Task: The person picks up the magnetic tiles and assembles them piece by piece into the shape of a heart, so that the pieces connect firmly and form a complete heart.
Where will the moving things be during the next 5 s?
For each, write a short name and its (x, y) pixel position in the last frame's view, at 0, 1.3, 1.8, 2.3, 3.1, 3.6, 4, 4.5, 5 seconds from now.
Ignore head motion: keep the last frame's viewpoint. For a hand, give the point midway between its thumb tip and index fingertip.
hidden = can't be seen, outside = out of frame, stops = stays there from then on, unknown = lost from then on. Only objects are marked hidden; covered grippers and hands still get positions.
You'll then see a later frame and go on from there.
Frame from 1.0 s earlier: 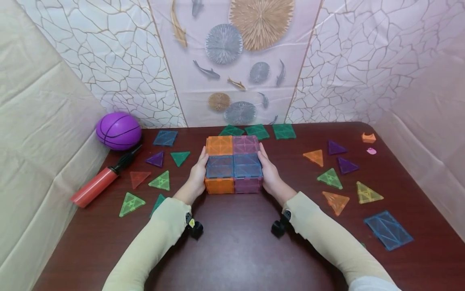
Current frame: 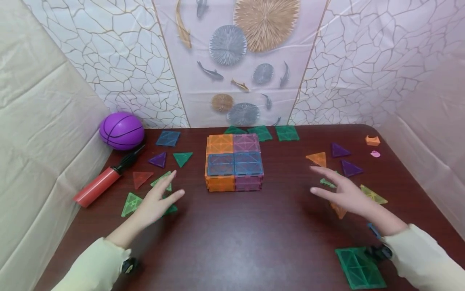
dark green triangle tile: (171, 209) (167, 205) (168, 205) (178, 203) (231, 208) (237, 211) (238, 216) (223, 213) (219, 213)
orange triangle tile: (339, 210) (336, 205) (322, 206) (295, 207) (258, 199) (251, 202) (251, 204) (237, 199) (233, 198)
left hand: (186, 178) (173, 202) (176, 206) (187, 199) (239, 209) (247, 210) (250, 209) (229, 205) (226, 204)
right hand: (314, 177) (333, 206) (319, 206) (299, 206) (264, 197) (257, 200) (258, 202) (294, 188) (329, 177)

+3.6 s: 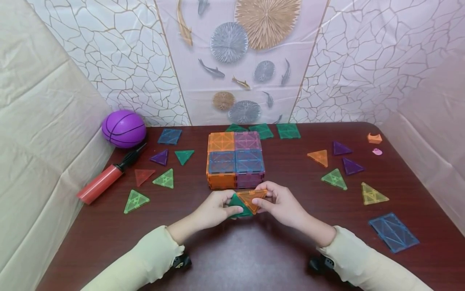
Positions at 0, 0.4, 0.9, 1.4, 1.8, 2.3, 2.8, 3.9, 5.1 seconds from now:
dark green triangle tile: (238, 207) (239, 212) (225, 209) (221, 208) (220, 207) (220, 207) (224, 207) (233, 201) (219, 196)
orange triangle tile: (252, 199) (252, 201) (239, 196) (234, 195) (233, 194) (234, 194) (237, 193) (245, 194) (234, 195)
light green triangle tile: (335, 179) (335, 179) (335, 179) (335, 179) (333, 179) (332, 180) (309, 182) (262, 195) (247, 197)
left hand: (248, 207) (251, 206) (230, 202) (228, 202) (228, 201) (228, 202) (230, 200) (244, 197) (232, 196)
right hand: (258, 198) (259, 199) (296, 186) (330, 175) (333, 177) (331, 179) (308, 185) (260, 196) (246, 197)

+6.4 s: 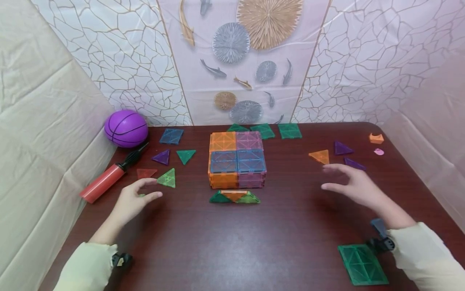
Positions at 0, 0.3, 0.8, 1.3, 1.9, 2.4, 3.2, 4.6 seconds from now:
light green triangle tile: (137, 200) (137, 200) (139, 198) (139, 196) (138, 197) (154, 189) (217, 204) (247, 214)
yellow triangle tile: (373, 195) (373, 195) (371, 191) (371, 192) (373, 193) (345, 183) (277, 204) (263, 222)
left hand: (166, 186) (147, 188) (146, 193) (147, 194) (143, 194) (160, 185) (224, 202) (229, 199)
right hand: (325, 176) (355, 178) (369, 188) (370, 191) (371, 186) (346, 175) (277, 197) (262, 214)

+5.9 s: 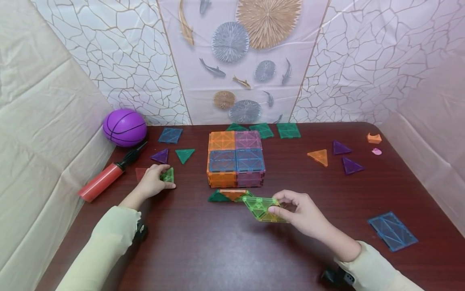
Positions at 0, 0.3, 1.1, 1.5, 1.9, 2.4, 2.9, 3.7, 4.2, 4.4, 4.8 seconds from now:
light green triangle tile: (257, 206) (258, 205) (259, 204) (254, 204) (244, 208) (235, 214) (233, 221) stops
yellow triangle tile: (273, 214) (273, 215) (274, 214) (270, 214) (259, 217) (251, 220) (248, 225) stops
light green triangle tile: (168, 175) (168, 176) (168, 182) (191, 194) (217, 212) (219, 217) (218, 223) stops
left hand: (178, 175) (178, 175) (176, 179) (198, 193) (224, 212) (232, 218) (229, 224) stops
right hand: (273, 206) (273, 206) (274, 205) (269, 205) (260, 208) (252, 215) (246, 223) (278, 223) (334, 238) (343, 247) (346, 256)

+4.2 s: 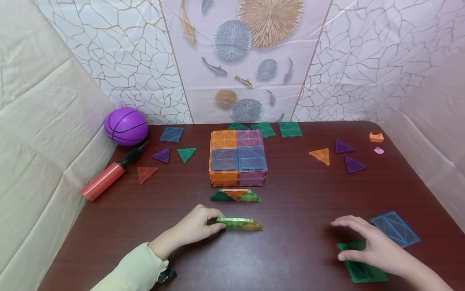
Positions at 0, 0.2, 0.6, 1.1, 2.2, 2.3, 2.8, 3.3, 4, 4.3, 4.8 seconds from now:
green square tile: (362, 264) (362, 264) (358, 259) (331, 238) (262, 208) (262, 208) (260, 209) (260, 208) (259, 208) (259, 209) (260, 213)
left hand: (231, 224) (230, 225) (231, 225) (231, 225) (236, 224) (236, 224) (234, 212) (228, 189) (236, 193) (237, 194) (231, 193)
right hand: (336, 238) (346, 246) (348, 255) (324, 236) (264, 207) (263, 207) (262, 207) (261, 206) (260, 207) (259, 208) (263, 208)

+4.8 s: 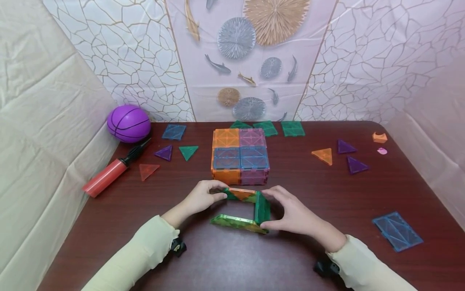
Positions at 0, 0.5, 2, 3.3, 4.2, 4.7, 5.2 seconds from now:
blue square tile: (397, 231) (397, 231) (389, 227) (266, 192) (238, 205) stops
left hand: (233, 191) (232, 192) (233, 192) (232, 192) (233, 193) (231, 190) (236, 205)
right hand: (266, 207) (319, 205) (388, 218) (266, 192) (238, 205) (246, 204) (258, 208)

